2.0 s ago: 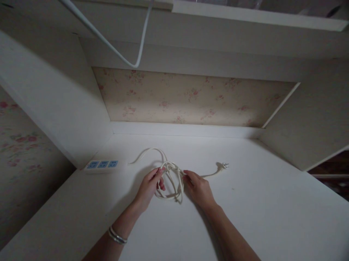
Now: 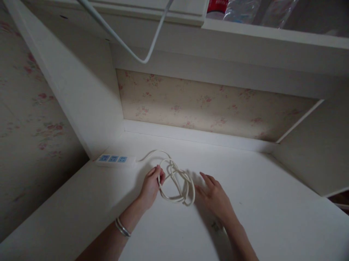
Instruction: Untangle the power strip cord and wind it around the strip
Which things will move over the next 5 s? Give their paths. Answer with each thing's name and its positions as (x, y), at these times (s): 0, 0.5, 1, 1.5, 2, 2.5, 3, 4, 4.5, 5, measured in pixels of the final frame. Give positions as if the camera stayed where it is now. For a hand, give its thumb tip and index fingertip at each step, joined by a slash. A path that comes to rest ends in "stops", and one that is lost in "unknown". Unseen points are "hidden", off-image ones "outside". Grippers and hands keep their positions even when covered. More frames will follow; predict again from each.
left hand: (161, 165)/(163, 174) (162, 167)/(162, 168) (161, 165)/(163, 168) (157, 163)/(163, 163) stops

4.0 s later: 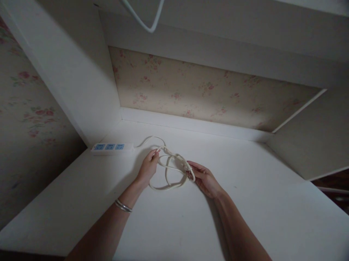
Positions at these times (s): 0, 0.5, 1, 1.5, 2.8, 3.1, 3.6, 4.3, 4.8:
white power strip cord with plug: (173, 167) (174, 165) (174, 164) (174, 162) (180, 166) (181, 167) (181, 169) (180, 168) (183, 166)
right hand: (191, 170)/(188, 163) (186, 169)/(184, 166) (195, 163)/(189, 161) (193, 163)/(195, 154) (200, 158)/(193, 157) (195, 163)/(191, 155) (191, 165)/(189, 160) (195, 162)/(191, 157) (201, 161)/(199, 157)

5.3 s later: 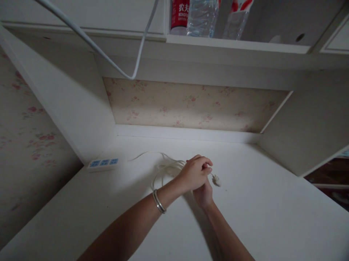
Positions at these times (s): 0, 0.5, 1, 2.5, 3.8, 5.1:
white power strip cord with plug: (170, 171) (184, 170) (180, 169) (168, 163) (168, 167) (171, 169)
left hand: (211, 168)/(215, 166) (179, 173)/(175, 163) (177, 190)/(177, 186) (160, 180)/(164, 173) (166, 178)/(166, 174) (170, 180)/(169, 190)
right hand: (201, 168)/(193, 163) (232, 163)/(226, 161) (220, 161)/(226, 163) (188, 170)/(188, 169) (166, 195)/(174, 198) (169, 186)/(170, 187)

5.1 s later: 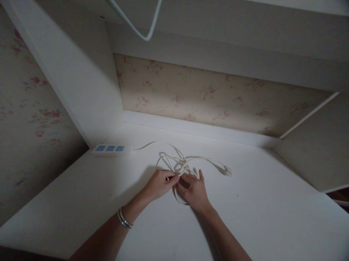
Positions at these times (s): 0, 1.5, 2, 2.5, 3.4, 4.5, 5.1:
white power strip cord with plug: (180, 165) (180, 168) (178, 170) (178, 173) (179, 169) (183, 164) (183, 161)
left hand: (178, 177)/(175, 186) (174, 171)/(175, 169) (176, 173)/(176, 178) (180, 183)/(175, 189) (179, 180)/(180, 170) (169, 165)/(171, 166) (171, 178)/(176, 180)
right hand: (177, 182)/(177, 184) (173, 194)/(171, 204) (187, 171)/(184, 172) (185, 171)/(184, 163) (182, 174)/(177, 172) (186, 193)/(182, 196) (223, 165)/(219, 163)

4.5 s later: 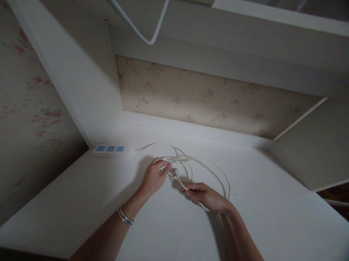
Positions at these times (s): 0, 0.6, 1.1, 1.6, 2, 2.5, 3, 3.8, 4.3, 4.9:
left hand: (170, 165)/(172, 166) (172, 178)/(176, 180) (170, 170)/(173, 172) (167, 164)/(164, 157) (167, 166)/(164, 161) (162, 169)/(162, 160) (162, 169)/(161, 160) (168, 182)/(174, 177) (175, 171)/(173, 178) (167, 167)/(169, 167)
right hand: (186, 192)/(182, 195) (222, 165)/(217, 163) (249, 168)/(245, 175) (234, 166)/(225, 176) (202, 175)/(209, 191) (212, 179)/(213, 184) (208, 173)/(205, 170) (194, 174)/(193, 169) (196, 175)/(193, 169) (207, 170)/(210, 163)

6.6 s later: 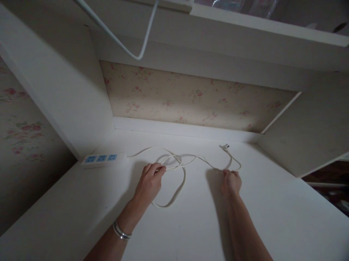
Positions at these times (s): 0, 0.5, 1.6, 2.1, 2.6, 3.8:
white power strip cord with plug: (181, 165) (183, 175) (182, 173) (182, 173) (181, 174) (180, 178)
left hand: (160, 173)/(168, 170) (166, 179)/(167, 184) (168, 177)/(172, 173) (168, 168)/(169, 176) (172, 173)/(174, 179) (175, 176)/(175, 169)

